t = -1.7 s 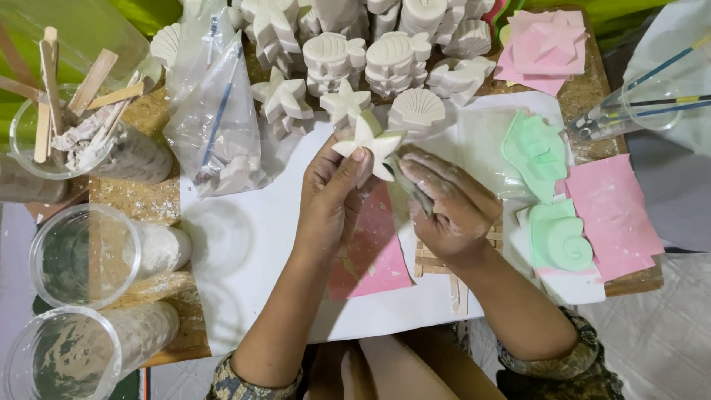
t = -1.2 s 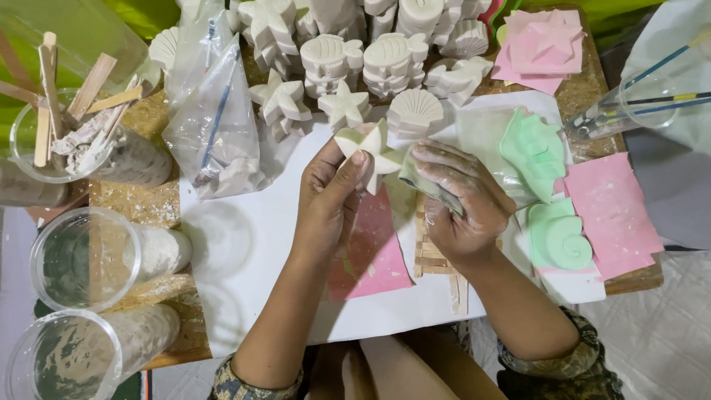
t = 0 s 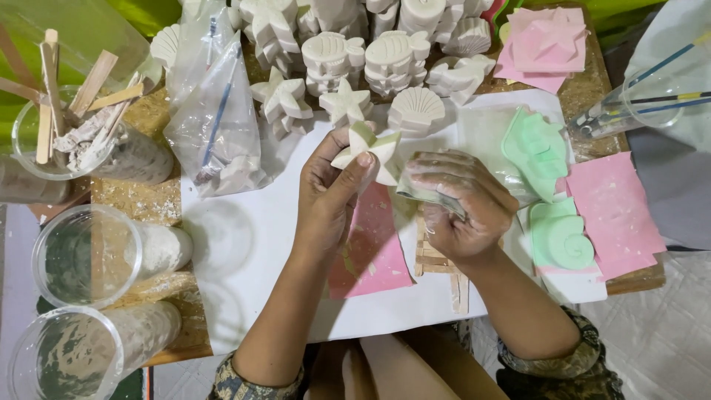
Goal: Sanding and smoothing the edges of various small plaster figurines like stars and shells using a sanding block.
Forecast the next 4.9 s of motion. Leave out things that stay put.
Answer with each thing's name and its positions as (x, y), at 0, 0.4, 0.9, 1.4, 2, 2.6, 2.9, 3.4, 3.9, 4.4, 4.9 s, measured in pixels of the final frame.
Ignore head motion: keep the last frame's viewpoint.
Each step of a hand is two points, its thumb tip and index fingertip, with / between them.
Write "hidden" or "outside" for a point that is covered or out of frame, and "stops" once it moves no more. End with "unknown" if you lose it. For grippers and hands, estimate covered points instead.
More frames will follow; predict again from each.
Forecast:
folded gray sandpaper: (424, 190) (425, 183) (434, 190) (411, 177) (423, 177) (467, 165) (427, 179) (437, 173) (411, 183) (419, 180) (434, 191)
right hand: (423, 191)/(417, 181) (431, 179)/(418, 172) (435, 197)/(427, 186) (406, 174)/(403, 168) (425, 182)/(417, 174) (464, 171)/(461, 158) (435, 179)/(425, 169) (444, 172)/(432, 161) (423, 188)/(408, 178) (427, 182)/(413, 171) (440, 197)/(429, 186)

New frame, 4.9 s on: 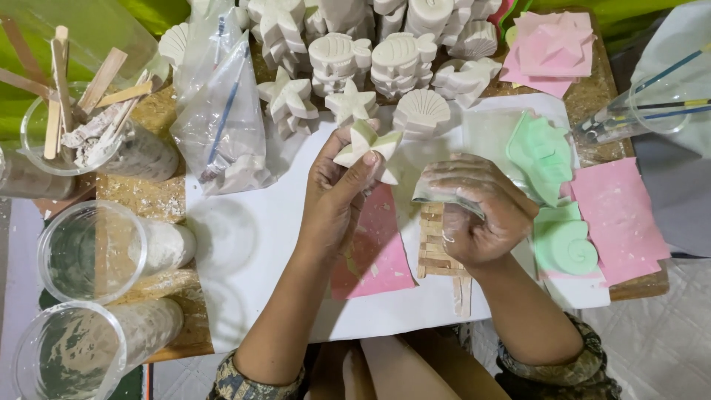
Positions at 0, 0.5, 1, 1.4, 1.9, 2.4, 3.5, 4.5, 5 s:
folded gray sandpaper: (440, 192) (446, 164) (437, 175) (427, 179) (429, 195) (434, 171) (421, 180) (431, 178) (419, 178)
left hand: (371, 157)/(371, 131) (385, 155)/(391, 131) (381, 151)/(384, 126) (376, 156)/(376, 133) (367, 157)/(364, 141) (382, 160)/(378, 137) (382, 154)/(383, 119) stops
right hand: (445, 199)/(434, 187) (451, 168)/(445, 147) (442, 181)/(430, 169) (437, 181)/(425, 170) (437, 199)/(423, 189) (443, 174)/(433, 159) (428, 183)/(416, 175) (438, 179)/(426, 166) (427, 181)/(411, 171)

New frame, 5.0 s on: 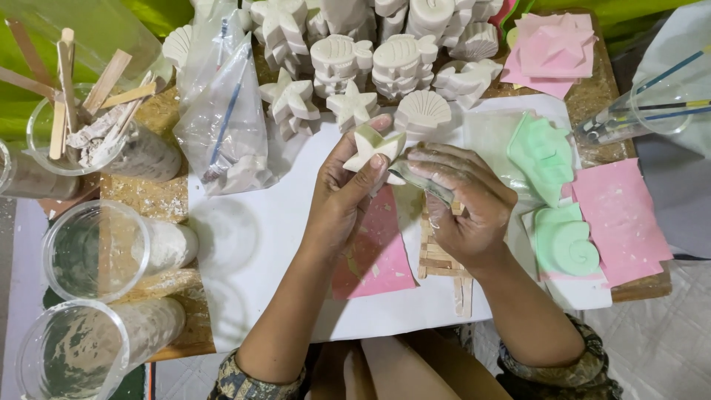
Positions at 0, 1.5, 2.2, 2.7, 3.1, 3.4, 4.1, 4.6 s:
folded gray sandpaper: (419, 178) (415, 178) (432, 172) (413, 182) (459, 158) (427, 174) (435, 176) (437, 168)
left hand: (381, 154)/(383, 118) (377, 149)/(379, 133) (371, 157)/(371, 141) (369, 152)/(371, 133) (391, 156)/(383, 133) (397, 163)/(389, 137) (383, 154)/(385, 129) (385, 159)/(385, 136)
right hand: (427, 181)/(411, 171) (416, 180)/(404, 170) (442, 177)/(428, 166) (420, 185)/(406, 179) (470, 164)/(455, 155) (435, 174)/(419, 167) (444, 181)/(431, 173) (443, 180)/(429, 170)

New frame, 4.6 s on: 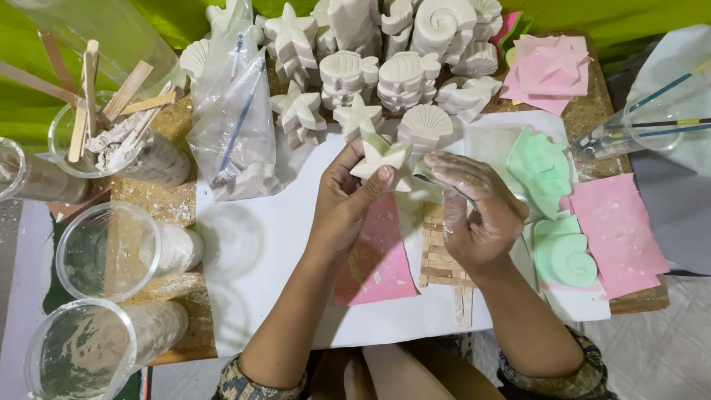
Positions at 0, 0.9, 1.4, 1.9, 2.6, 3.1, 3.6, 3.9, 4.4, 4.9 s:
folded gray sandpaper: (439, 178) (415, 194) (426, 182) (416, 187) (424, 195) (443, 187) (437, 187) (436, 189) (439, 176) (440, 189)
left hand: (389, 168)/(389, 147) (383, 160)/(386, 146) (393, 163)/(397, 159) (383, 162)/(388, 156) (378, 163)/(383, 151) (400, 175)/(389, 150) (393, 169)/(392, 135) (392, 168)/(393, 134) (393, 169)/(397, 145) (376, 162)/(377, 145)
right hand: (444, 189)/(432, 179) (413, 199)/(403, 188) (431, 184)/(418, 170) (420, 186)/(408, 181) (427, 199)/(416, 189) (452, 187)/(442, 185) (441, 190)/(433, 180) (441, 195)/(431, 183) (445, 184)/(437, 164) (443, 194)/(434, 184)

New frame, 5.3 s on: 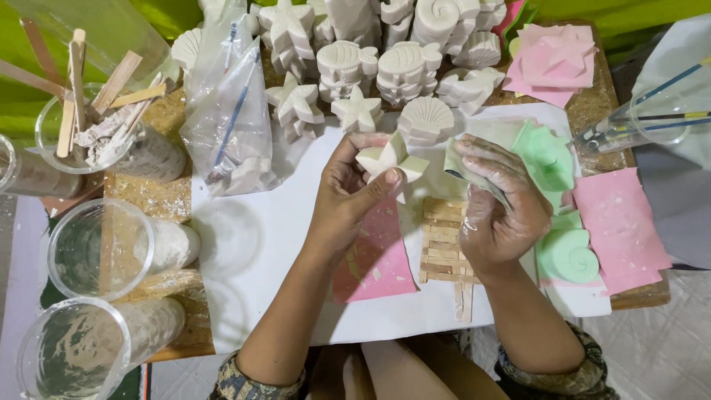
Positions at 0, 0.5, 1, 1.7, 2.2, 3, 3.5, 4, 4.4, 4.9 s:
white plaster starfish: (392, 162) (392, 164) (384, 159) (383, 159) (381, 162) (377, 152) (386, 160) (391, 164) (391, 164) (383, 161)
folded gray sandpaper: (468, 170) (446, 178) (424, 189) (457, 174) (418, 182) (451, 181) (442, 180) (452, 175) (463, 172) (420, 184)
left hand: (395, 174)/(384, 149) (400, 174)/(391, 141) (394, 166)/(387, 136) (385, 158)/(388, 132) (387, 159)/(389, 138) (377, 160)/(370, 144) (388, 168)/(376, 134) (399, 173)/(387, 142) (395, 166)/(391, 142) (394, 161)/(388, 140)
right hand: (470, 176)/(461, 165) (454, 184)/(442, 173) (425, 195)/(415, 183) (460, 182)/(451, 165) (423, 185)/(410, 170) (461, 193)/(449, 179) (448, 196)/(440, 180) (462, 182)/(450, 173) (468, 182)/(458, 164) (434, 185)/(412, 176)

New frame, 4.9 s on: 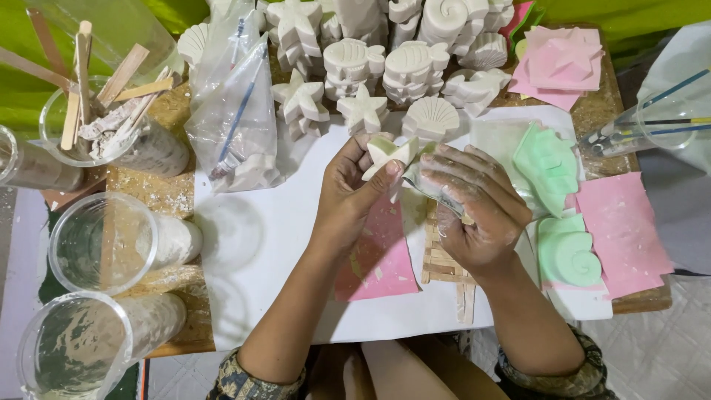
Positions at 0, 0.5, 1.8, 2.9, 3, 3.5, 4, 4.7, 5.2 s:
white plaster starfish: (390, 160) (393, 160) (398, 166) (402, 163) (401, 163) (399, 161) (390, 157) (402, 165) (403, 169)
folded gray sandpaper: (428, 183) (439, 179) (445, 179) (463, 185) (459, 178) (466, 168) (430, 182) (482, 168) (455, 179)
left hand: (402, 160)/(395, 138) (402, 160)/(395, 137) (417, 183)/(404, 148) (415, 175)/(406, 142) (417, 175)/(408, 140) (406, 166)/(404, 139) (400, 162)/(398, 135) (419, 182)/(399, 149) (425, 192)/(409, 153)
right hand: (442, 184)/(420, 175) (453, 190)/(436, 180) (464, 188)/(452, 186) (476, 200)/(465, 191) (470, 189)/(459, 185) (475, 181)/(468, 170) (437, 189)/(421, 181) (492, 181)/(483, 175) (471, 193)/(464, 189)

